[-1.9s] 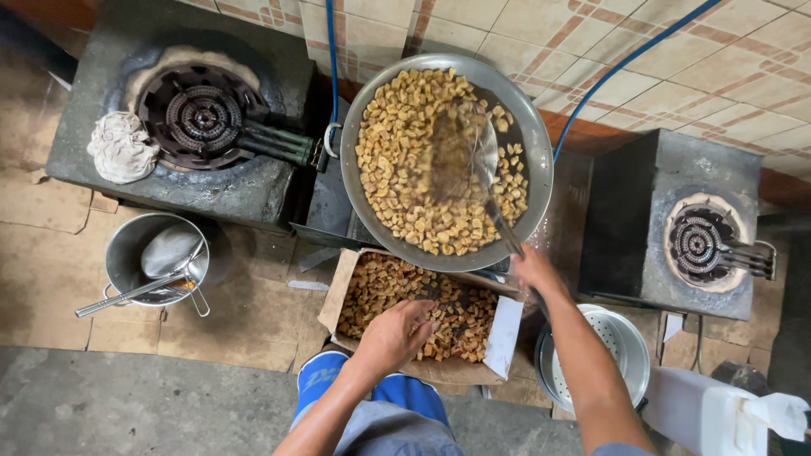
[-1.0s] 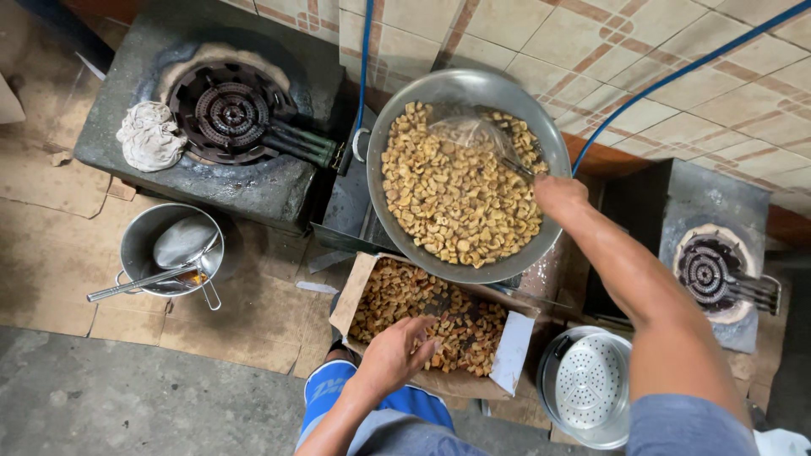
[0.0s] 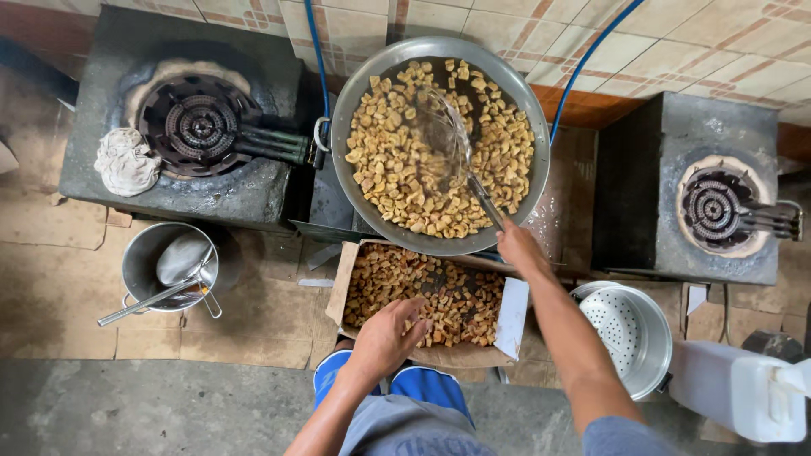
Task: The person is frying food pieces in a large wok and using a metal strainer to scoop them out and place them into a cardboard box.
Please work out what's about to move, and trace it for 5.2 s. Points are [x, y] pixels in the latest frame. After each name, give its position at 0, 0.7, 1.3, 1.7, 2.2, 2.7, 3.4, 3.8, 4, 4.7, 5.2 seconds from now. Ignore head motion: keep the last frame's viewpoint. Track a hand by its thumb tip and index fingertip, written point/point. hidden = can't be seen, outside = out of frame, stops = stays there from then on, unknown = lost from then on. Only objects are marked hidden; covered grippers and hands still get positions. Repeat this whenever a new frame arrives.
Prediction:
long-handled metal wire strainer: [454, 149] [514, 185] [461, 155] [451, 167] [505, 190] [429, 210] [409, 169] [438, 185] [460, 210] [378, 206] [412, 186]
left hand: [427, 324]/[421, 302] [408, 316]/[405, 296] [320, 261]/[327, 242] [301, 282]/[306, 262] [296, 277]/[307, 255] [214, 224]/[231, 206] [220, 223]/[240, 205] [235, 241]/[253, 222] [240, 244]/[259, 226] [155, 208]/[181, 191] [205, 226]/[232, 209]
right hand: [500, 233]/[503, 221] [482, 265]/[490, 264] [434, 265]/[450, 254] [431, 251]/[442, 244] [436, 292]/[461, 285] [356, 237]/[355, 240] [339, 255]/[352, 251] [371, 275]/[395, 272] [376, 293]/[406, 291] [307, 202]/[307, 205] [317, 274]/[345, 272]

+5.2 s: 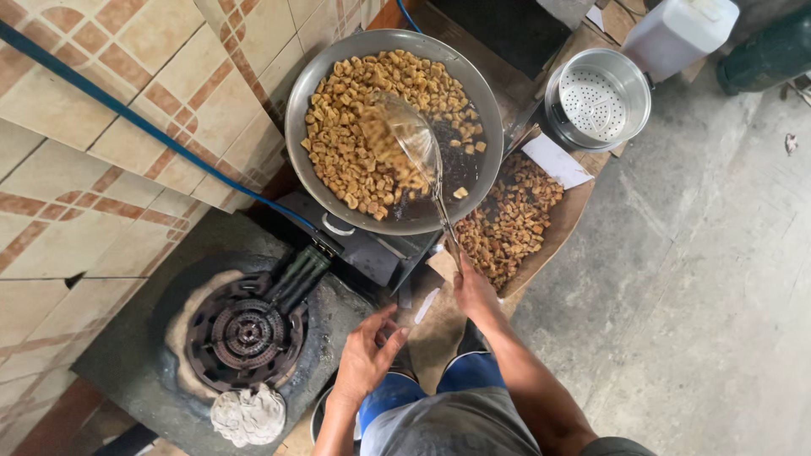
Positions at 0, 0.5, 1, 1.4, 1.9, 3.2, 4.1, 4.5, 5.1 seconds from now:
long-handled metal wire strainer: [421, 155] [434, 160] [466, 136] [474, 152] [461, 160] [481, 127] [447, 79] [415, 75] [385, 105]
left hand: [404, 333]/[392, 307] [474, 282]/[458, 264] [552, 270]/[537, 264] [563, 262]/[518, 254] [592, 224]/[555, 210] [597, 196]/[575, 190] [603, 175]/[582, 169] [570, 211]/[549, 200] [534, 207]/[514, 197]
right hand: [457, 275]/[465, 251] [480, 239]/[479, 241] [527, 233]/[522, 234] [526, 234]/[527, 235] [548, 209]/[533, 189] [573, 160]/[559, 143] [524, 116]/[513, 105] [503, 105]/[493, 94] [473, 118]/[462, 109]

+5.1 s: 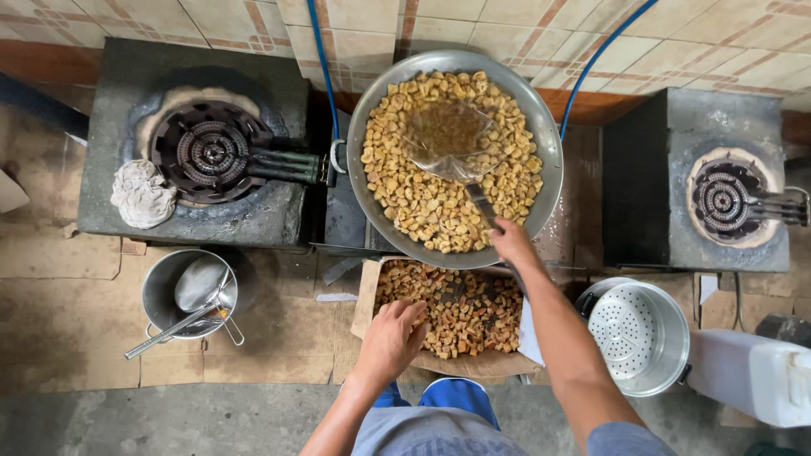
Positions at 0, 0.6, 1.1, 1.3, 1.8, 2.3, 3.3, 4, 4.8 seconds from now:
long-handled metal wire strainer: [454, 152] [433, 173] [428, 190] [427, 186] [446, 200] [469, 207] [522, 205] [490, 148] [451, 146]
left hand: [424, 326]/[423, 303] [429, 314]/[425, 292] [429, 329]/[422, 306] [433, 332]/[423, 308] [436, 333]/[424, 309] [458, 334]/[445, 310] [482, 333]/[469, 307] [438, 315]/[431, 291] [421, 311]/[413, 287]
right hand: [491, 234]/[495, 221] [492, 252]/[493, 229] [508, 269]/[502, 245] [499, 259]/[496, 238] [526, 278]/[519, 252] [533, 280]/[530, 258] [579, 296]/[583, 277] [520, 229]/[526, 218] [492, 228]/[497, 213]

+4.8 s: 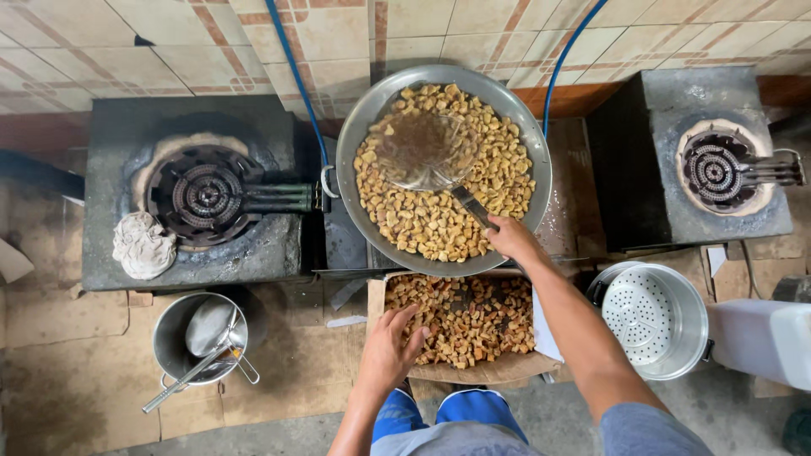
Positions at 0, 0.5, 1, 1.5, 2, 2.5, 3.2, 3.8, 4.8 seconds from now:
long-handled metal wire strainer: [433, 160] [425, 197] [454, 215] [488, 214] [497, 206] [539, 130] [513, 178] [497, 172] [488, 140]
left hand: [425, 328]/[414, 304] [425, 334]/[414, 309] [473, 339]/[457, 315] [514, 349]/[497, 322] [508, 337]/[490, 312] [493, 357]/[476, 330] [493, 345]/[476, 318] [496, 335]/[483, 310] [507, 328]/[491, 303]
right hand: [487, 234]/[490, 218] [503, 266]/[501, 249] [533, 280]/[526, 259] [561, 278]/[558, 255] [537, 301]/[537, 298] [565, 239]/[573, 225] [538, 267]/[539, 269] [535, 254]/[537, 255] [595, 191]/[587, 176]

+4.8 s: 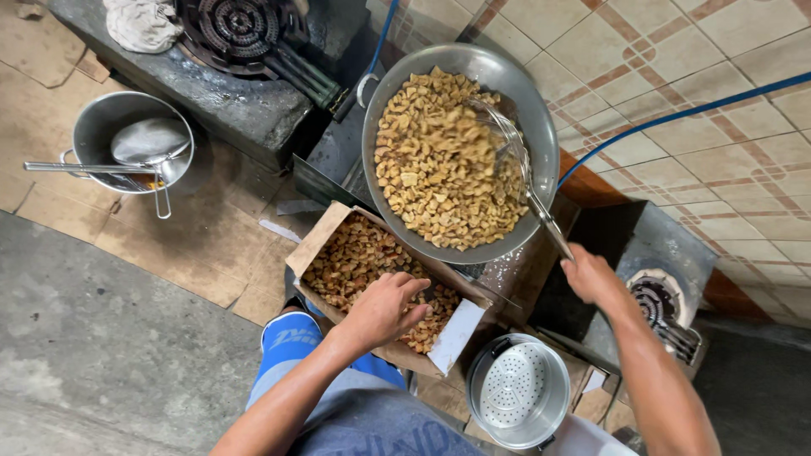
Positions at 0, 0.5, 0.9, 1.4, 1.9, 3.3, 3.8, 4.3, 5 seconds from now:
long-handled metal wire strainer: [512, 158] [486, 171] [510, 127] [481, 118] [499, 179] [497, 199] [473, 169] [498, 193] [456, 230]
left hand: [428, 309]/[427, 281] [436, 324]/[437, 296] [429, 317]/[427, 288] [428, 322]/[427, 293] [428, 323]/[428, 294] [383, 309]/[386, 280] [367, 288]/[375, 261] [357, 302]/[365, 271] [268, 219]/[289, 199]
right hand: [565, 258]/[566, 243] [525, 270]/[521, 269] [560, 234]/[564, 221] [558, 167]/[557, 160] [587, 307]/[588, 285] [458, 259]/[460, 259] [431, 290]/[440, 280] [459, 284]/[473, 277] [383, 238]/[386, 240]

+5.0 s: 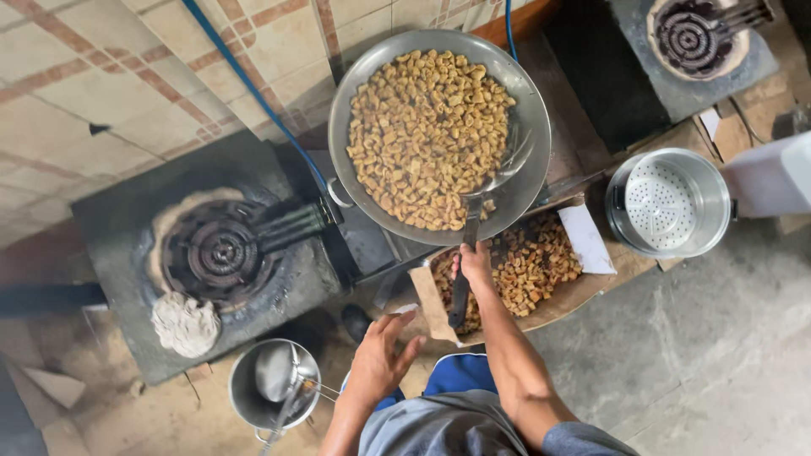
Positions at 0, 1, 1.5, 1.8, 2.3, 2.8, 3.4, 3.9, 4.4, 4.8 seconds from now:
long-handled metal wire strainer: [494, 177] [458, 178] [526, 193] [453, 230] [440, 175] [439, 183] [489, 185] [481, 206] [492, 172] [486, 151]
left hand: [421, 340]/[411, 312] [372, 357]/[365, 324] [347, 351]/[347, 319] [297, 337]/[300, 304] [305, 328]/[311, 296] [373, 333]/[371, 301] [478, 343]/[468, 322] [512, 352]/[482, 315] [567, 317]/[553, 293] [560, 312]/[539, 291]
right hand: [461, 242]/[464, 240] [466, 266]/[474, 255] [460, 297]/[481, 283] [379, 266]/[379, 267] [402, 294]/[420, 281] [430, 295]/[430, 297] [488, 298]/[485, 296] [486, 301]/[489, 294] [547, 261]/[546, 243] [542, 208]/[538, 195]

